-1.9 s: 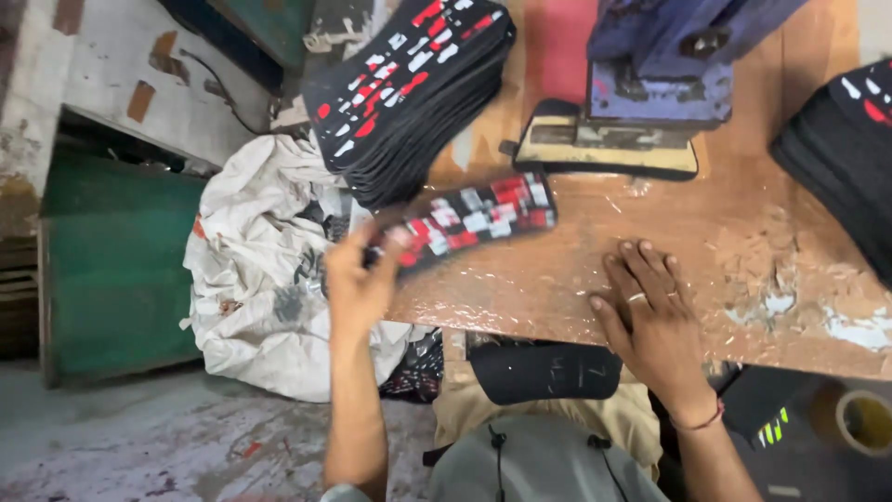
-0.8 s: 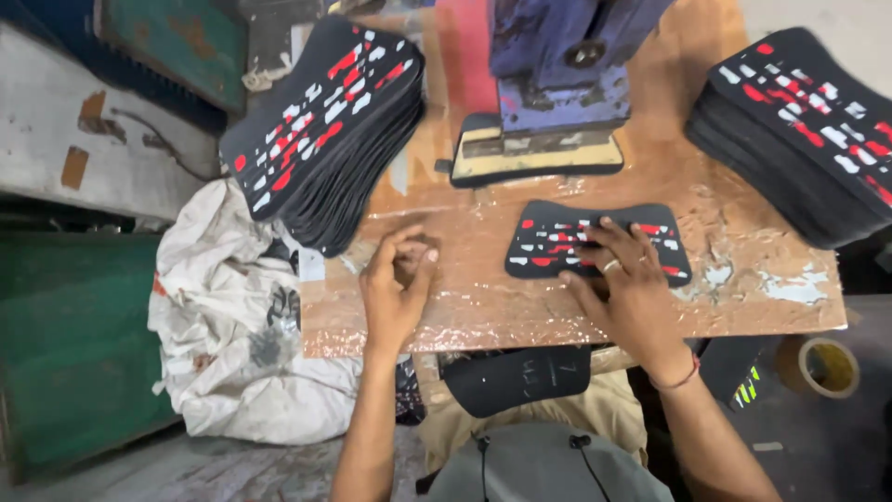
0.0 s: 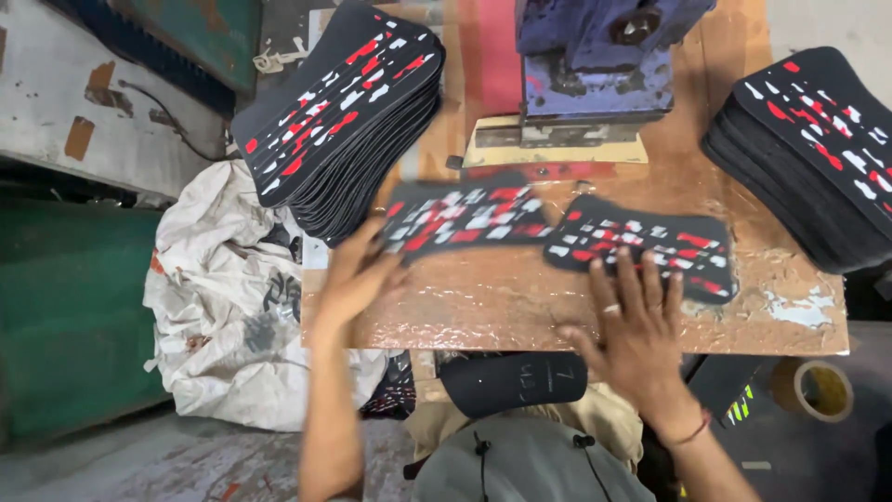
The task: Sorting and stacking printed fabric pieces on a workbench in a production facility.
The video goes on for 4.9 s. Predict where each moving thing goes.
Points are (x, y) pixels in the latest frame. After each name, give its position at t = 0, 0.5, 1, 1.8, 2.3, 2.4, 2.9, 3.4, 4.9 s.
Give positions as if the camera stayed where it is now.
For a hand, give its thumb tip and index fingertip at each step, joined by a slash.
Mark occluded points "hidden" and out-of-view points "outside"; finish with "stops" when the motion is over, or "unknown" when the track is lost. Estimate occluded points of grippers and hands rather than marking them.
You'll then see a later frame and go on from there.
black printed fabric piece: (463, 216) (451, 260) (449, 257) (339, 67) (334, 91) (334, 91) (334, 91) (334, 91) hidden
black printed fabric piece: (641, 248) (552, 167) (549, 160) (549, 160) (549, 160) (549, 160) (558, 159) (436, 271) (330, 86)
black printed fabric piece: (828, 131) (828, 131) (828, 131) (799, 110) (594, 253) (595, 247) (592, 245) (586, 170) (554, 165)
left hand: (397, 256)/(401, 223) (400, 277)/(405, 269) (395, 278)/(398, 269) (377, 116)/outside (454, 216)/(422, 159) (464, 220)/(432, 164) (486, 169)/(480, 135) (389, 281)/(391, 275) (381, 234)/(369, 218)
right hand: (561, 329)/(594, 265) (483, 241)/(499, 179) (549, 311)/(558, 262) (792, 158)/(839, 119) (566, 273)/(581, 241) (567, 274)/(583, 243) (563, 280)/(578, 246) (519, 222)/(544, 157) (811, 171)/(885, 166)

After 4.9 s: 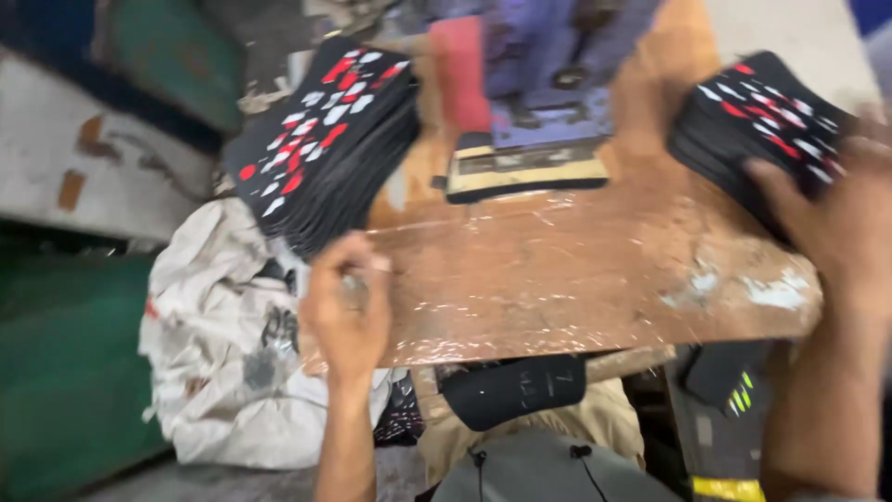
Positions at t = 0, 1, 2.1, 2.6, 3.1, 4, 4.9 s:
black printed fabric piece: (527, 179) (525, 173) (432, 304) (429, 304) (432, 304) (296, 120) (296, 120)
black printed fabric piece: (780, 123) (579, 242) (524, 159) (520, 174) stops
black printed fabric piece: hidden (760, 109) (760, 109) (760, 109) (760, 109) (760, 109) (560, 252)
left hand: (372, 256)/(359, 242) (458, 192)/(439, 155) (389, 313)/(389, 311) (386, 311)/(389, 307) (387, 314)/(391, 312) (295, 241)/(262, 227) (410, 235)/(386, 203)
right hand: (762, 164)/(826, 153) (553, 278)/(560, 249) (454, 213)/(488, 174) (459, 243)/(464, 189) (517, 307)/(517, 255) (743, 195)/(834, 142) (546, 286)/(562, 251)

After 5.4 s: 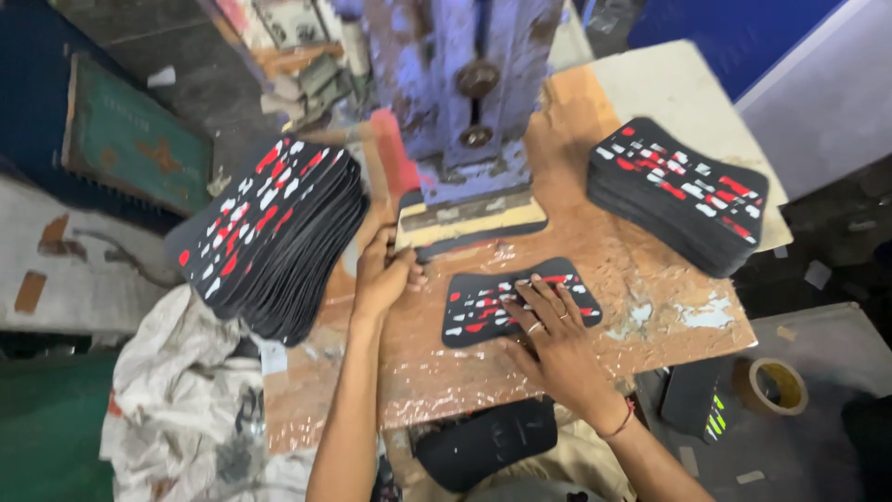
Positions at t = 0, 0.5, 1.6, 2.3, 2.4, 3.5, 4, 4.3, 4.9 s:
black printed fabric piece: (477, 234) (408, 347) (393, 348) (258, 207) stops
black printed fabric piece: (521, 303) (494, 229) (469, 234) (469, 234) (469, 234) (447, 260) (397, 339) (395, 345) (383, 340)
black printed fabric piece: (680, 181) (680, 181) (680, 181) (637, 173) (617, 223) (542, 293) (467, 232) stops
left hand: (411, 251)/(410, 237) (358, 370)/(359, 372) (339, 366)/(333, 359) (377, 324)/(364, 301) (385, 327)/(375, 305) (396, 299)/(390, 263) (354, 361)/(357, 360) (353, 364)/(356, 360) (327, 359)/(326, 355)
right hand: (503, 345)/(507, 305) (450, 292)/(461, 234) (503, 351)/(500, 312) (638, 213)/(654, 172) (622, 250)/(613, 217) (502, 375)/(508, 317) (435, 309)/(432, 252) (447, 327)/(444, 270) (499, 359)/(498, 313)

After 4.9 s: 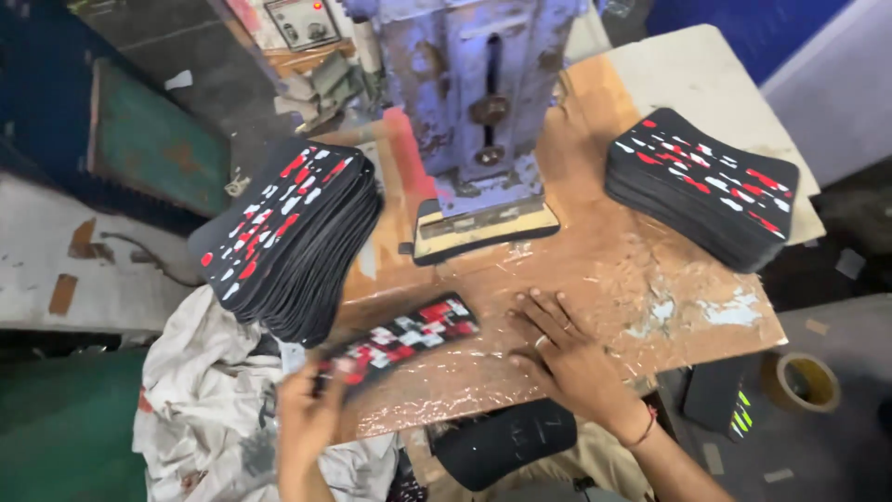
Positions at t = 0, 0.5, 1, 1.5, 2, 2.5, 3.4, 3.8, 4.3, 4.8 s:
black printed fabric piece: (397, 342) (254, 217) (254, 217) (254, 217) (254, 217) (254, 217) hidden hidden hidden hidden
black printed fabric piece: (485, 237) (485, 237) (485, 237) (477, 232) (384, 306) (412, 352) (198, 205) (247, 216) stops
black printed fabric piece: (705, 170) (621, 244) (536, 301) (534, 301) (529, 295) (478, 226) (468, 227) stops
left hand: (341, 361)/(340, 357) (214, 340)/(158, 345) (404, 322)/(385, 300) (414, 259)/(391, 228) (336, 364)/(336, 346) (378, 366)/(379, 362) (189, 231)/(152, 203) (303, 242)/(216, 157) (299, 240)/(222, 168) (346, 405)/(310, 371)
right hand: (516, 361)/(514, 314) (637, 272)/(631, 239) (509, 332)/(511, 300) (506, 332)/(509, 300) (510, 364)/(508, 314) (450, 290)/(453, 235) (510, 334)/(507, 297) (509, 339)/(508, 299) (509, 340)/(509, 305) (509, 340)/(505, 316)

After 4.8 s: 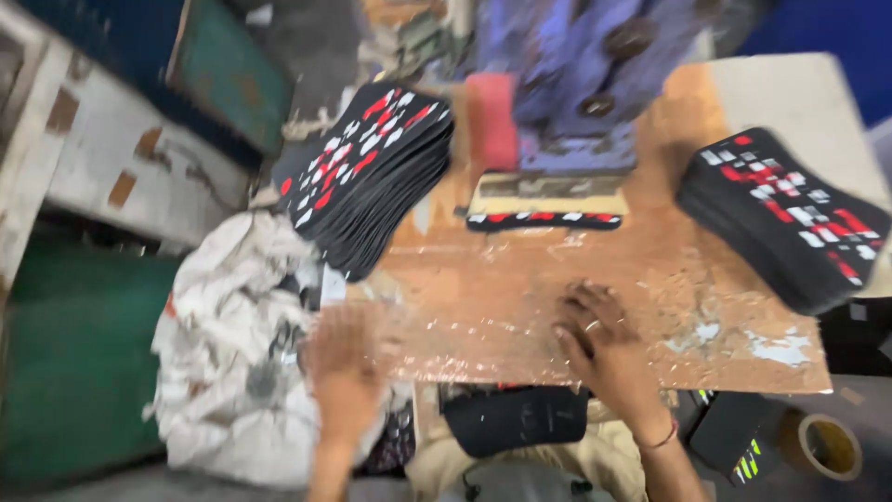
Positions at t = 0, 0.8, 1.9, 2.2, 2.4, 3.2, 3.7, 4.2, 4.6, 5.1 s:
black printed fabric piece: (544, 213) (544, 213) (544, 213) (544, 213) (548, 209) (451, 303) (450, 308) (365, 202) (358, 141) (358, 141)
black printed fabric piece: (792, 202) (792, 202) (597, 287) (592, 285) (590, 288) (546, 209) stops
black printed fabric piece: hidden hidden (777, 189) (777, 189) (777, 189) (777, 189) (777, 189) (777, 189) (675, 258) (594, 286)
left hand: (383, 355)/(358, 313) (450, 297)/(444, 281) (446, 293)/(438, 275) (466, 242)/(444, 209) (485, 223)/(472, 192) (402, 309)/(406, 305) (407, 315)/(408, 309) (310, 237)/(297, 226) (296, 234)/(245, 225) (453, 285)/(438, 256)
right hand: (561, 332)/(562, 308) (561, 330)/(565, 304) (569, 303)/(577, 286) (567, 300)/(575, 282) (567, 306)/(576, 286) (486, 265)/(497, 211) (538, 332)/(541, 282) (593, 334)/(604, 292) (668, 294)/(683, 260) (565, 310)/(580, 276)

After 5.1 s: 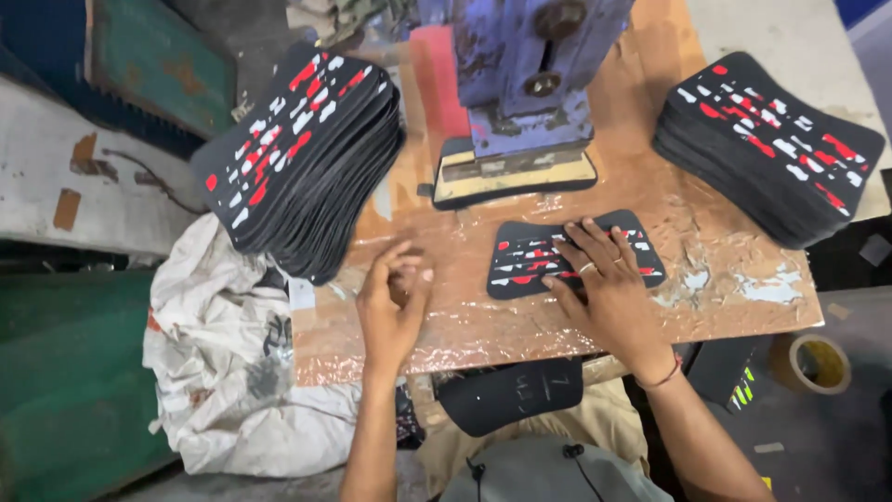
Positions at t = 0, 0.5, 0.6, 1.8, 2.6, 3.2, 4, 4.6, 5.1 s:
black printed fabric piece: (513, 181) (521, 176) (517, 187) (436, 303) (285, 129) stops
black printed fabric piece: (574, 255) (571, 257) (568, 254) (514, 180) (514, 180) (514, 180) (406, 301) (428, 300) (424, 298)
black printed fabric piece: (775, 132) (775, 132) (775, 132) (775, 132) (775, 132) (567, 253) (611, 215) (512, 181) (508, 176)
left hand: (427, 273)/(406, 244) (450, 199)/(436, 163) (444, 215)/(438, 181) (390, 320)/(392, 307) (378, 266)/(364, 248) (421, 270)/(405, 247) (364, 333)/(368, 307) (388, 308)/(391, 303) (385, 307)/(390, 304)
right hand: (548, 281)/(559, 243) (546, 282)/(558, 243) (532, 317)/(542, 267) (524, 321)/(529, 271) (723, 179)/(796, 128) (549, 286)/(565, 252) (540, 289)/(568, 225) (462, 257)/(470, 200) (523, 300)/(523, 249)

